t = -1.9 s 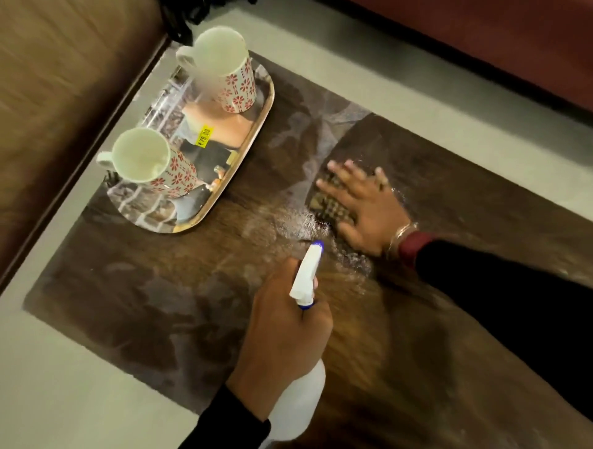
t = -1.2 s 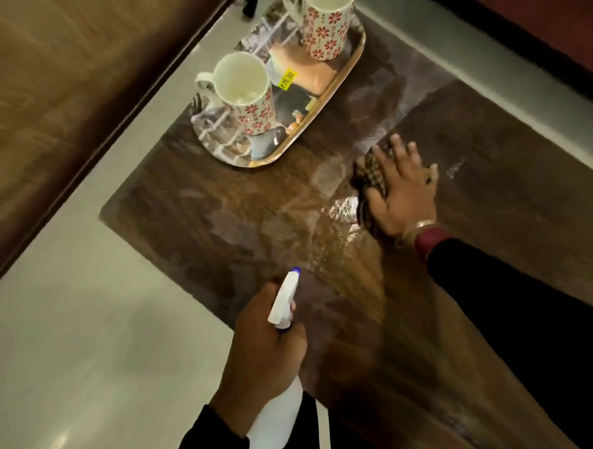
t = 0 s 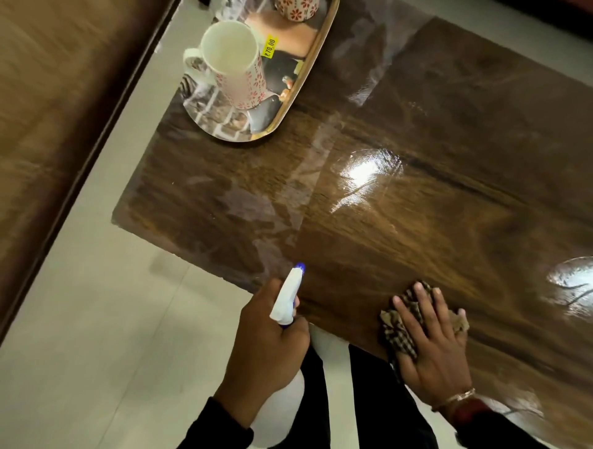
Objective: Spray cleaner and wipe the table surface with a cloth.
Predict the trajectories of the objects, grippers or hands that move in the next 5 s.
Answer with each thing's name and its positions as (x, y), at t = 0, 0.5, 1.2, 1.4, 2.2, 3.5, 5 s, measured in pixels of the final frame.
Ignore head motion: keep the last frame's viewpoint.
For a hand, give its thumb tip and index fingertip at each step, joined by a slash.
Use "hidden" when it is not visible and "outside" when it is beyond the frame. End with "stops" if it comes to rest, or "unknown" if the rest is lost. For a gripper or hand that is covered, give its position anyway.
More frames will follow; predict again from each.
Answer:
white spray bottle with blue nozzle: (280, 389) (247, 385) (237, 347) (246, 321) (321, 176) (299, 169) (170, 293)
checkered cloth: (410, 322) (254, 258) (266, 200) (291, 132) (356, 58) (427, 12) (157, 147)
left hand: (300, 313)/(297, 305) (268, 285)/(249, 261) (251, 277)/(241, 259) (260, 254)/(243, 230) (337, 124)/(327, 113) (322, 115)/(310, 107) (180, 232)/(164, 220)
right hand: (401, 348)/(400, 298) (244, 303)/(234, 262) (283, 224)/(269, 176) (290, 147)/(293, 109) (356, 111)/(334, 82) (423, 31)/(441, 7) (180, 179)/(179, 136)

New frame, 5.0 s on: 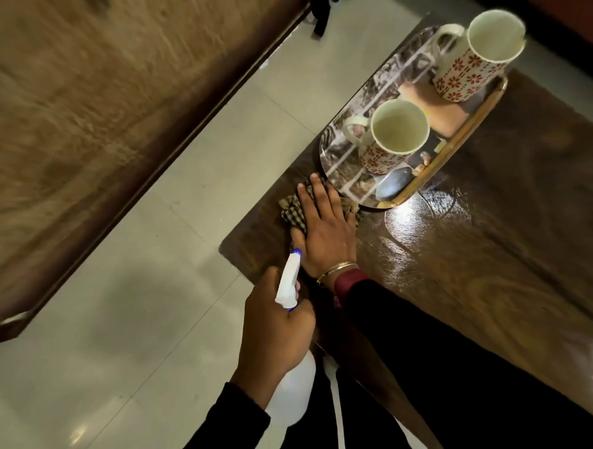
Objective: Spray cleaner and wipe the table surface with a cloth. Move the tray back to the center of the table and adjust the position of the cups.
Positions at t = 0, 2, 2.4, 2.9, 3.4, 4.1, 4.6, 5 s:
white spray bottle with blue nozzle: (292, 368) (351, 277) (362, 288) (347, 286) stops
checkered cloth: (306, 209) (405, 332) (405, 336) (439, 346) stops
printed serving tray with yellow price sticker: (412, 120) (412, 120) (412, 120) (412, 120) (413, 120) (419, 128) (575, 240) outside
white mug with red flowers: (393, 136) (393, 136) (393, 136) (393, 136) (393, 136) (401, 142) (572, 225) outside
white mug with red flowers: (479, 56) (479, 56) (479, 56) (479, 56) (479, 56) (514, 78) outside outside
left hand: (301, 295)/(300, 288) (371, 266)/(361, 241) (387, 277)/(371, 237) (397, 360)/(357, 372) (393, 196)/(370, 207) (376, 199)/(367, 197) (485, 246)/(487, 233) (579, 319)/(577, 300)
right hand: (295, 227)/(305, 184) (387, 348)/(408, 305) (377, 346)/(409, 306) (485, 296)/(508, 272) (504, 103)/(518, 89) (516, 108)/(510, 101) outside outside

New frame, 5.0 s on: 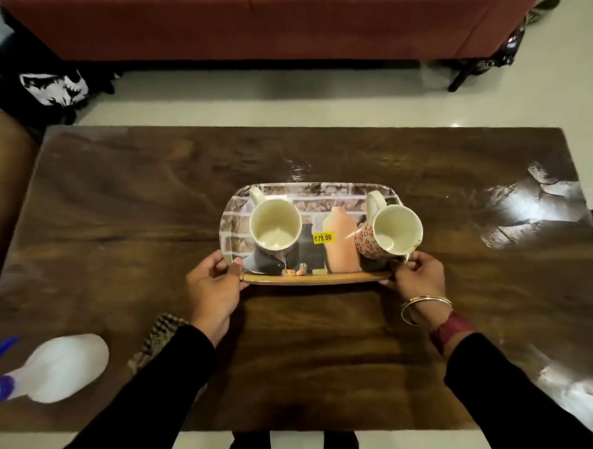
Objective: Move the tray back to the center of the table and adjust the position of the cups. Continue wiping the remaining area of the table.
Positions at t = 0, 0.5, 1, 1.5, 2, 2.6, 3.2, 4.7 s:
white spray bottle with blue nozzle: (46, 374) (46, 374) (46, 374) (46, 374) (46, 374) (46, 374) (46, 374) (42, 394)
checkered cloth: (162, 343) (162, 343) (162, 343) (162, 343) (162, 343) (162, 343) (162, 343) (107, 238)
printed serving tray with yellow price sticker: (315, 232) (316, 238) (313, 250) stops
white mug with red flowers: (276, 227) (276, 239) (268, 246) (268, 247) (264, 248) (262, 251) (267, 251) (267, 251)
white mug with red flowers: (390, 232) (383, 238) (378, 251) (379, 253) (378, 250) (370, 250) (371, 252) hidden
left hand: (238, 258)/(233, 246) (245, 267)/(242, 260) (235, 276)/(229, 263) (266, 274)/(225, 246) (291, 258)/(249, 235) (283, 268)/(249, 233) (245, 333)/(212, 317) (26, 335)/(43, 340)
right hand: (393, 266)/(396, 265) (389, 266)/(394, 269) (383, 281)/(388, 282) (376, 289)/(412, 252) (351, 257)/(393, 236) (341, 254)/(390, 243) (312, 331)/(350, 318) (103, 257)/(110, 215)

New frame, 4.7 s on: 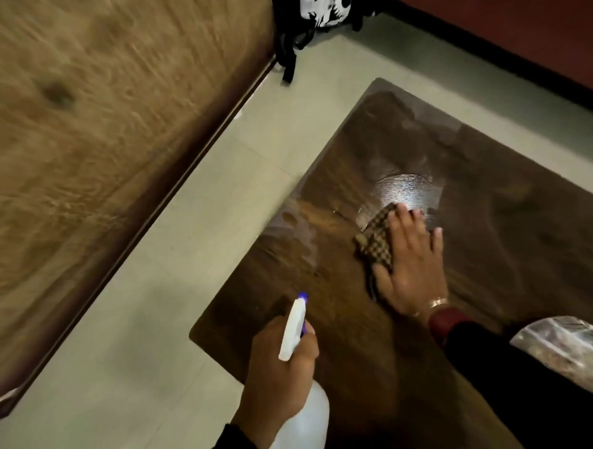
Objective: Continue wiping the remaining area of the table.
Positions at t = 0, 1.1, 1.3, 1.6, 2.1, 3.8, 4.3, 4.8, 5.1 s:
white spray bottle with blue nozzle: (301, 393) (271, 325) (288, 303) (310, 280) (325, 258) (325, 327) (323, 338) (321, 347) (309, 340)
checkered cloth: (382, 243) (348, 164) (310, 209) (388, 124) (380, 100) (363, 231) (376, 339) (380, 353) (379, 353)
left hand: (314, 327)/(308, 328) (284, 255)/(286, 272) (301, 236)/(302, 253) (333, 213)/(325, 229) (346, 187)/(341, 202) (357, 271)/(345, 267) unknown
right hand: (374, 263)/(392, 216) (340, 179)/(358, 141) (309, 241)/(300, 192) (382, 137)/(401, 103) (373, 113)/(388, 80) (348, 254)/(368, 209) (358, 370)/(388, 316) (361, 386)/(395, 329) (358, 384)/(398, 328)

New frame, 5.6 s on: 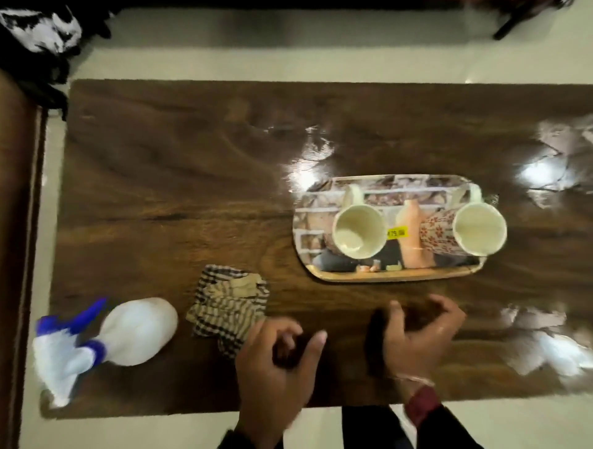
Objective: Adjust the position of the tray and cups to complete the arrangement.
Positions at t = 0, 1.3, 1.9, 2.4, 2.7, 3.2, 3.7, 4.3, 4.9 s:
white mug with red flowers: (357, 231) (371, 208) (375, 209) (378, 215) (381, 215) (354, 215) (352, 223) stops
white mug with red flowers: (465, 230) (455, 209) (466, 211) (474, 214) (485, 214) (469, 215) (469, 225) (470, 221) (472, 221)
left hand: (328, 334)/(304, 327) (356, 237)/(390, 238) (393, 233)/(365, 183) (395, 239)/(361, 186) (401, 232)/(341, 193) (318, 243)/(314, 243) (316, 251)/(309, 248) (315, 250)/(308, 245) (313, 249)/(308, 252)
right hand: (396, 300)/(426, 291) (497, 234)/(455, 228) (458, 229)/(493, 182) (462, 237)/(495, 184) (476, 232)/(531, 189) (489, 240)/(492, 227) (486, 249)/(487, 236) (488, 244)/(490, 232) (505, 245)/(511, 238)

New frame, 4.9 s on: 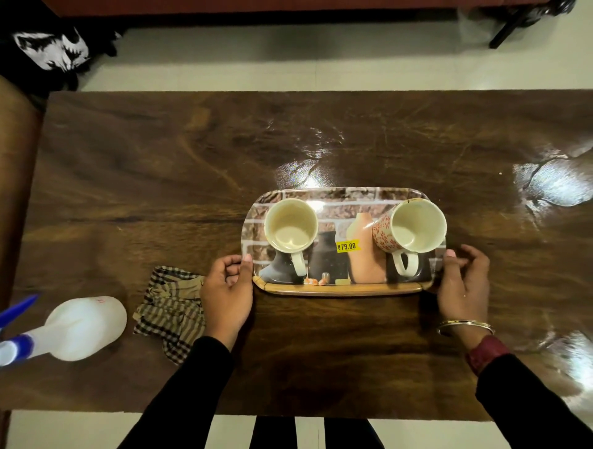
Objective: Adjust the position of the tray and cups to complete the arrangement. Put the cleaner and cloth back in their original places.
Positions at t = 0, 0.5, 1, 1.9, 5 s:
white spray bottle with blue nozzle: (65, 335) (65, 335) (65, 335) (65, 335) outside
checkered cloth: (171, 309) (171, 309) (171, 309) (171, 309) outside
left hand: (246, 254)/(244, 256) (256, 262)/(256, 254) (252, 260)/(254, 255) (237, 270)/(231, 264) outside
right hand: (450, 253)/(460, 245) (441, 261)/(440, 256) (434, 255)/(433, 251) (393, 298)/(406, 297) outside

